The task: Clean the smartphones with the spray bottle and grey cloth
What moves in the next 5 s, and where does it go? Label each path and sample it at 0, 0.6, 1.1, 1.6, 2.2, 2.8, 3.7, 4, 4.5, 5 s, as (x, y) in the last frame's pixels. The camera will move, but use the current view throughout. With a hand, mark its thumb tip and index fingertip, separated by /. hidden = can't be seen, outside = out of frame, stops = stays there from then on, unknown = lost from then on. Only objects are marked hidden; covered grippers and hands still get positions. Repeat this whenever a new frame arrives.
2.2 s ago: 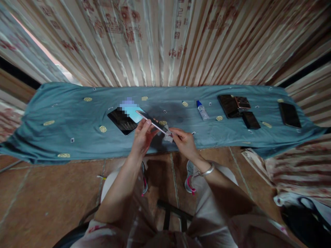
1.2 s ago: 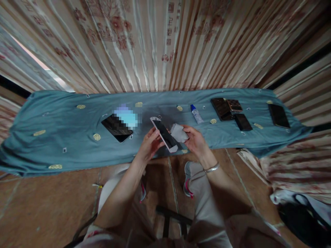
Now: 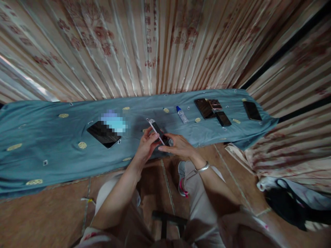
white smartphone: (158, 132) (184, 137) (209, 116) (208, 111) stops
grey cloth: (170, 142) (196, 152) hidden hidden hidden (172, 124) (138, 137) (138, 138) (148, 135) (146, 135)
clear spray bottle with blue cap: (182, 115) (182, 115) (182, 115) (182, 115) (182, 115) (182, 115) (182, 115) (182, 115) (181, 114) (161, 129)
left hand: (159, 134)/(155, 128) (166, 137)/(159, 129) (164, 138)/(157, 130) (162, 138)/(156, 131) (158, 138)/(152, 131) (135, 139)/(131, 136) (113, 145)/(108, 142) (138, 140)/(136, 137) (149, 136)/(147, 133) (146, 136)/(144, 132)
right hand: (158, 148)/(159, 139) (183, 143)/(182, 144) (205, 123)/(214, 123) (204, 117)/(213, 113) (200, 115)/(210, 110) (173, 121)/(170, 117) (140, 135)/(137, 130) (139, 135)/(135, 130) (178, 114)/(180, 112) (159, 125)/(155, 122)

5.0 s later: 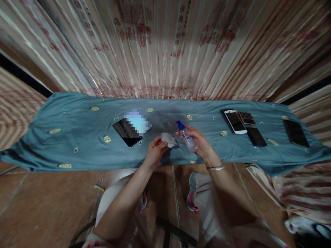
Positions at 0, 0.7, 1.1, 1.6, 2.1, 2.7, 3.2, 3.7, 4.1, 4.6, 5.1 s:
clear spray bottle with blue cap: (187, 137) (175, 142) (179, 144) (176, 144) (172, 139) (178, 142) (180, 144) (175, 136) (177, 140) (176, 141) (197, 128)
left hand: (169, 142)/(166, 137) (167, 141)/(163, 136) (166, 141)/(163, 136) (166, 141)/(164, 136) (166, 142)/(163, 137) (167, 142)/(165, 138) (167, 142)/(165, 138) (162, 138)/(161, 137) stops
right hand: (184, 133)/(180, 128) (173, 140)/(170, 131) (177, 137)/(167, 128) (172, 137)/(166, 136) (166, 142)/(169, 135) (176, 133)/(171, 131) (177, 131)/(171, 135) (174, 138)/(169, 126) (175, 141)/(168, 131) (174, 142)/(168, 134) (198, 131)/(196, 121)

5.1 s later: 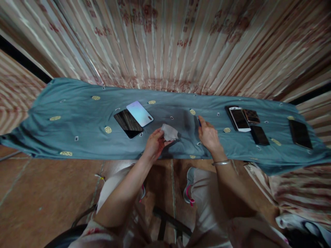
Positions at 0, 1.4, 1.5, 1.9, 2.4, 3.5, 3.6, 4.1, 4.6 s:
grey cloth: (170, 132) (164, 136) (163, 133) (150, 129) (143, 129) (169, 127) (171, 127) (186, 121) (190, 121)
clear spray bottle with blue cap: (200, 123) (213, 130) stops
black smartphone: (128, 123) (128, 123) (128, 123) (128, 123) (128, 125) (148, 132) (153, 134) (167, 137) (174, 137)
left hand: (164, 131)/(165, 129) (158, 133)/(159, 130) (155, 133)/(155, 130) (124, 132)/(117, 129) (122, 131)/(117, 129) (136, 131)/(139, 130) (142, 131)/(146, 130) (160, 134)/(163, 129) (166, 134)/(171, 128)
right hand: (201, 127)/(200, 116) (165, 138)/(165, 135) (165, 135)/(166, 133) (152, 131)/(154, 131) (146, 131)/(147, 131) unknown

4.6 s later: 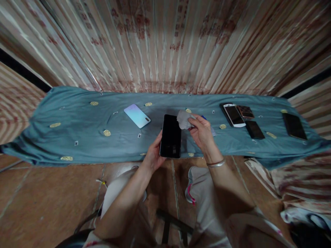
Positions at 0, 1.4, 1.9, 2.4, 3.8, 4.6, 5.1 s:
grey cloth: (184, 120) (168, 123) (166, 128) (168, 123) (174, 119) (181, 122) (175, 120)
left hand: (162, 134)/(168, 128) (163, 131)/(174, 132) (162, 132)/(172, 134) (163, 131)/(171, 130) (170, 137)/(173, 132) (163, 134)/(169, 130) (157, 129)/(167, 128)
right hand: (188, 119)/(188, 116) (174, 131)/(164, 127) (171, 136)/(160, 132) (173, 133)/(163, 125) (182, 127)/(173, 122) (183, 125)/(176, 120) (179, 128)/(171, 120)

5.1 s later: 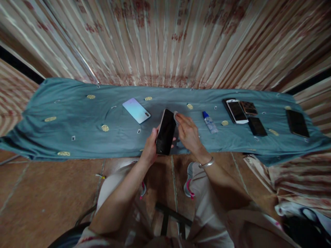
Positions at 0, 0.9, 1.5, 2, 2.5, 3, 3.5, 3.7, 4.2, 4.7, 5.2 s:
grey cloth: (176, 116) (166, 126) (162, 125) (168, 117) (161, 122) (156, 125) (169, 115) (172, 112) (176, 114) (175, 115) (170, 122)
black smartphone: (166, 132) (160, 129) (161, 130) (165, 133) (163, 132) (162, 130) (167, 134) (169, 135) (166, 132) (164, 130) (160, 127)
left hand: (157, 125)/(167, 123) (149, 121)/(162, 120) (152, 123)/(163, 122) (156, 124)/(169, 123) (151, 123)/(166, 125) (147, 124)/(162, 126) unknown
right hand: (180, 124)/(172, 116) (169, 136)/(159, 126) (167, 137)/(155, 127) (172, 129)/(162, 117) (167, 135)/(154, 125) (163, 140)/(151, 130) (173, 126)/(163, 116) (178, 123)/(170, 111) (179, 123)/(173, 111) (177, 124)/(172, 114) (173, 130)/(165, 122)

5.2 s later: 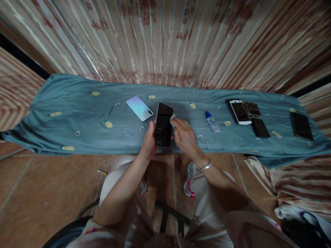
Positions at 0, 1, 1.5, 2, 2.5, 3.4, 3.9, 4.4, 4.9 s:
grey cloth: (173, 120) (162, 123) (146, 138) (157, 130) (149, 123) (152, 112) (160, 114) (157, 119) (150, 130)
black smartphone: (163, 125) (163, 126) (148, 125) (154, 126) (154, 126) (150, 133) (151, 133) (148, 128) (142, 125)
left hand: (153, 120)/(164, 116) (152, 120)/(165, 119) (132, 121)/(150, 120) (137, 121)/(155, 121) (140, 122)/(154, 121) (144, 131)/(150, 126) (141, 126)/(152, 123) (136, 123)/(148, 119) (129, 123)/(141, 119)
right hand: (176, 129)/(168, 120) (168, 133)/(156, 125) (154, 149)/(141, 144) (164, 142)/(151, 135) (155, 138)/(142, 128) (158, 123)/(148, 114) (166, 124)/(157, 115) (162, 127)/(153, 120) (156, 138)/(145, 132)

